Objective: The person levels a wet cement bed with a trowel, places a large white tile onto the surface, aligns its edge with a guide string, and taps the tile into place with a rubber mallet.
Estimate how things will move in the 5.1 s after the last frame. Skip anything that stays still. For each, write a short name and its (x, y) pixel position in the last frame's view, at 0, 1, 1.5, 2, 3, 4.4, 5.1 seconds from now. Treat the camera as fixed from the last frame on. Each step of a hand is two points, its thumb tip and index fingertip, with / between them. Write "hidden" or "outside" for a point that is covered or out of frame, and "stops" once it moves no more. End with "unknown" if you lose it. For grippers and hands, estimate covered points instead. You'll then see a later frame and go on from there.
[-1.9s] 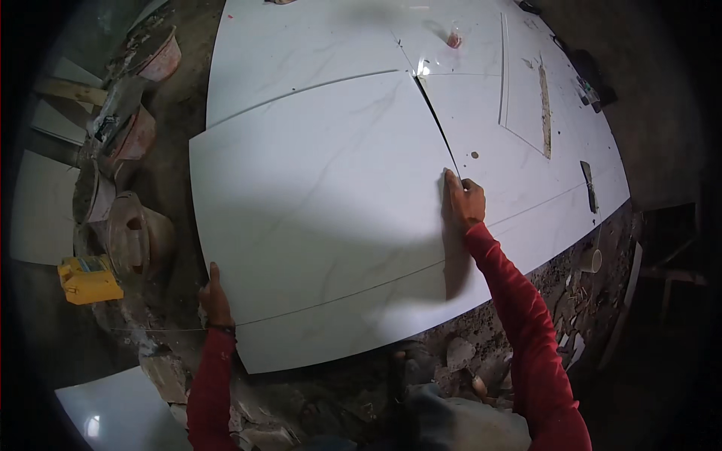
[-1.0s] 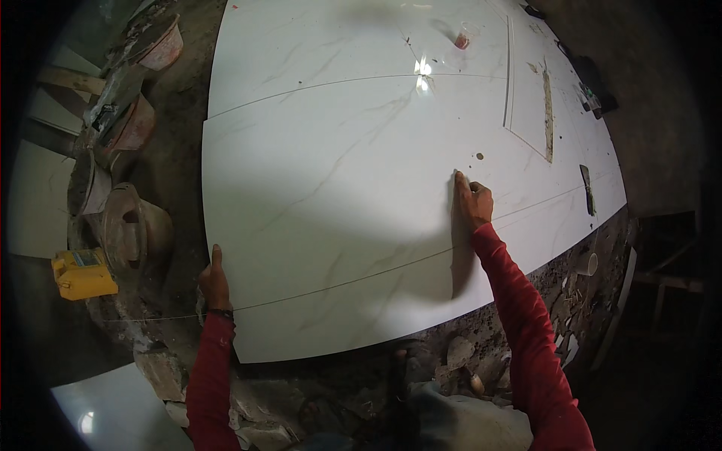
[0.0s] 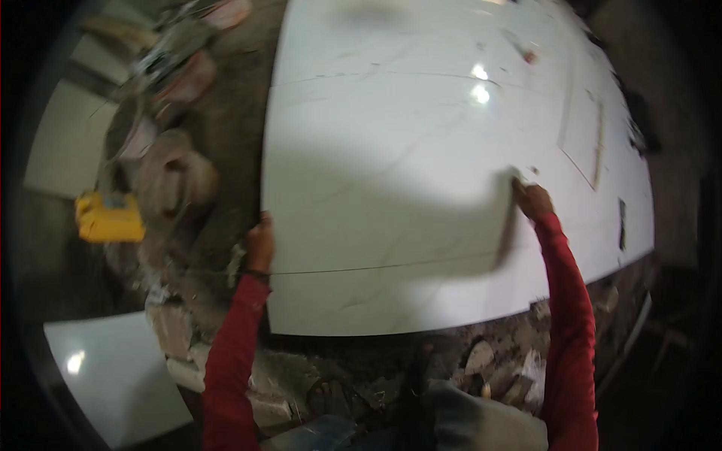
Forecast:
large white marble-pattern tile: (389, 203) (371, 194) (382, 197) (387, 199) (402, 188) stops
left hand: (268, 212)/(271, 235) (264, 208)/(254, 224) (261, 209)/(255, 209) (297, 228)/(277, 217) (364, 148)/(343, 114) (279, 27)/(272, 22) (277, 32)/(266, 28)
right hand: (512, 179)/(523, 201) (490, 313)/(494, 327) (500, 297)/(492, 306) (470, 263)/(478, 262) (406, 144)/(435, 117) outside outside

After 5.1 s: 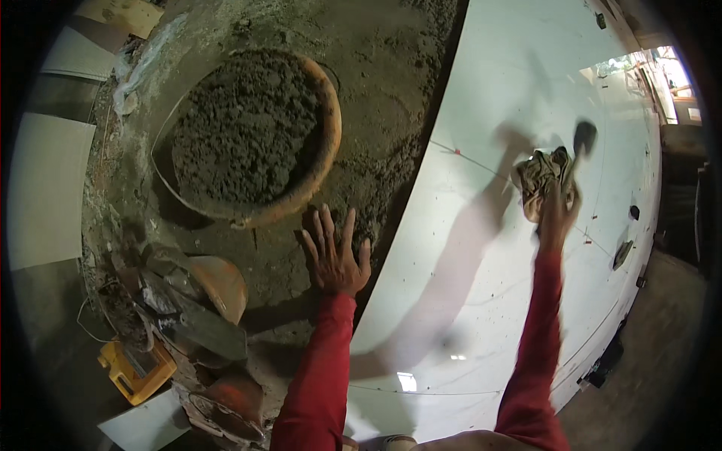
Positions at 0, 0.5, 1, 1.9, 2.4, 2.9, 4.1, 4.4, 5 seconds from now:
rubber mallet with wooden handle: (576, 161) (383, 409) (390, 408) outside outside outside outside outside outside
left hand: (365, 240)/(349, 211) (362, 211)/(341, 183) (344, 448)/(346, 439) (363, 443)/(365, 437) (356, 436)/(346, 429) unknown
right hand: (556, 187)/(562, 185) (397, 410)/(398, 417) (401, 397)/(403, 400) (392, 444)/(397, 443) (385, 439)/(389, 437) (378, 436)/(382, 434) (354, 432)/(363, 427) (360, 432)/(368, 427) (399, 437)/(404, 433)

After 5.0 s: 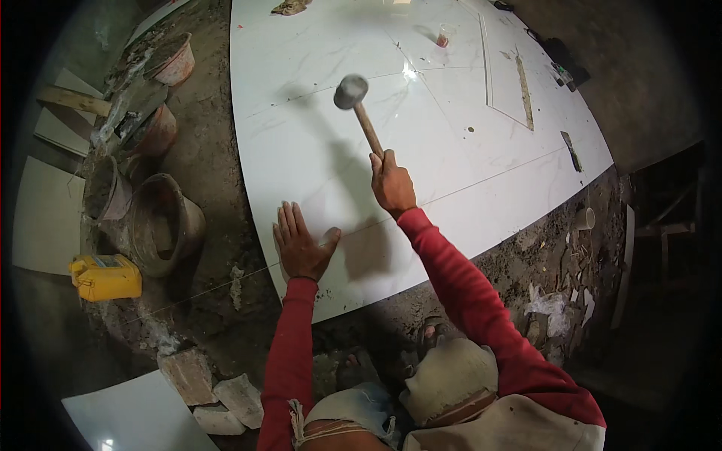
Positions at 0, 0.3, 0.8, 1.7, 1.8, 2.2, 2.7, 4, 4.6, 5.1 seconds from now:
rubber mallet with wooden handle: (363, 116) (317, 146) (371, 163) (392, 199) (418, 254) (403, 261) (413, 269) (360, 155) (361, 134) (398, 142)
left hand: (338, 231)/(298, 205) (328, 227)/(300, 204) (348, 260)/(323, 232) (332, 262)/(313, 234) (334, 262)/(316, 234) (333, 258)/(312, 232) (334, 257)/(313, 235) (370, 259)/(334, 227) (368, 259)/(334, 225) (364, 261)/(337, 226)
right hand: (378, 163)/(389, 167) (354, 194)/(366, 193) (391, 215)/(403, 216) (408, 250)/(418, 244) (423, 276)/(431, 269) (425, 294)/(428, 282) (441, 296)/(441, 292) (388, 202)/(398, 204) (373, 179)/(386, 183) (401, 178)/(410, 184)

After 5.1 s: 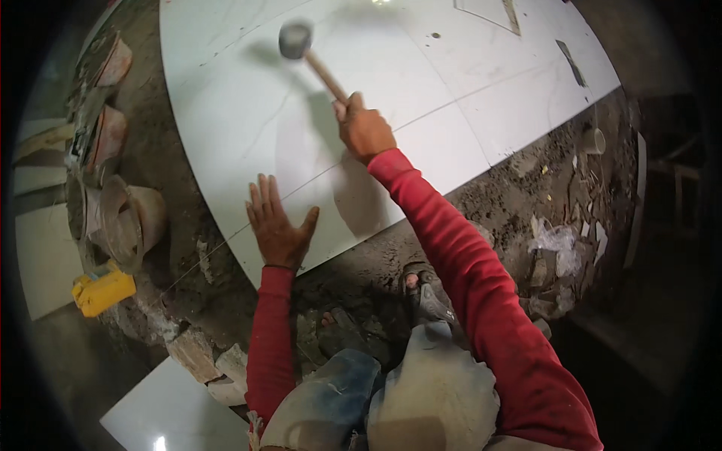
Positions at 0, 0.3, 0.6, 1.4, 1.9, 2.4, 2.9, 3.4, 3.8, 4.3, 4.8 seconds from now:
large white marble-pattern tile: (316, 124) (316, 124) (316, 124) (316, 124) (316, 124) (316, 146) (315, 146) (318, 162) (334, 187) (337, 205) (336, 201)
rubber mallet with wooden handle: (316, 65) (277, 94) (252, 94) (524, 240) stops
steel trowel with wooden handle: (483, 237) (483, 237) (483, 237) (487, 235) (480, 233) (407, 282) (405, 278) (386, 263) (366, 282) (488, 204) (470, 211)
left hand: (312, 211)/(270, 179) (314, 213)/(270, 182) (331, 246)/(302, 215) (233, 307)/(237, 302) (259, 304)/(264, 295) (264, 294)/(266, 293) (271, 296)/(267, 297) (257, 299)/(259, 293) (243, 304)/(251, 292) (220, 322)/(234, 300) (218, 323)/(233, 302)
right hand: (333, 107)/(350, 110) (296, 125)/(313, 124) (300, 125)/(315, 122) (518, 262)/(533, 255) (494, 273)/(499, 263) (449, 294)/(451, 283) (445, 281)/(437, 267) (431, 267)/(427, 253) (412, 299)/(410, 285) (511, 245)/(509, 252) (482, 257)/(481, 261)

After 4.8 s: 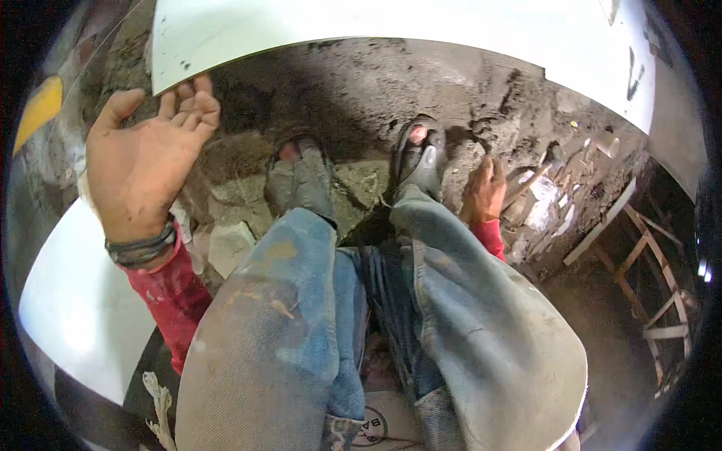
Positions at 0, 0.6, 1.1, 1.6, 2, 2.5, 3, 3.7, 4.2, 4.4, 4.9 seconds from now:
large white marble-pattern tile: (372, 16) (491, 22) (497, 21) (489, 7) (512, 24) (489, 14) (467, 21) outside outside outside outside
steel trowel with wooden handle: (496, 113) (334, 92) (328, 78) (380, 72) (416, 71) (447, 72) (365, 70) (491, 189) (507, 163) stops
left hand: (145, 88)/(185, 66) (141, 73)/(180, 72) (139, 77)/(179, 71) (141, 76)/(182, 68) (142, 61)/(181, 61) (137, 80)/(174, 76) (169, 83)/(207, 67) (211, 79)/(224, 73) (198, 78)/(213, 81) (203, 82)/(213, 86) (238, 90)/(221, 69)
right hand: (488, 162)/(480, 166) (390, 131)/(396, 116) (365, 98)/(371, 80) (367, 51)/(366, 29) (452, 46)/(450, 28) (451, 81)/(446, 59) (407, 92)/(414, 81) (482, 209)/(493, 205) (495, 60)/(526, 57) (511, 82)/(541, 80) (508, 189)/(511, 195)

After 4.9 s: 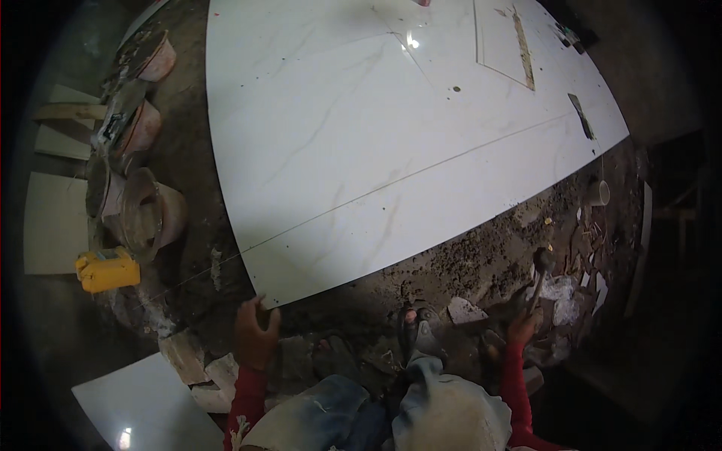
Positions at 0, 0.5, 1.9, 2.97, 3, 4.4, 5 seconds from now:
rubber mallet with wooden handle: (539, 280) (404, 218) (328, 197) (282, 195) (275, 191) (240, 227) (251, 223)
left hand: (280, 312)/(266, 297) (340, 287)/(317, 247) (344, 282)/(301, 241) (346, 281)/(304, 240) (345, 282)/(303, 241) (327, 289)/(288, 255) (314, 294)/(271, 270)
right hand: (521, 308)/(529, 310) (426, 270)/(431, 260) (370, 228)/(381, 226) (330, 229)/(343, 223) (324, 229)/(338, 222) (293, 257)/(308, 247) (297, 256)/(310, 247)

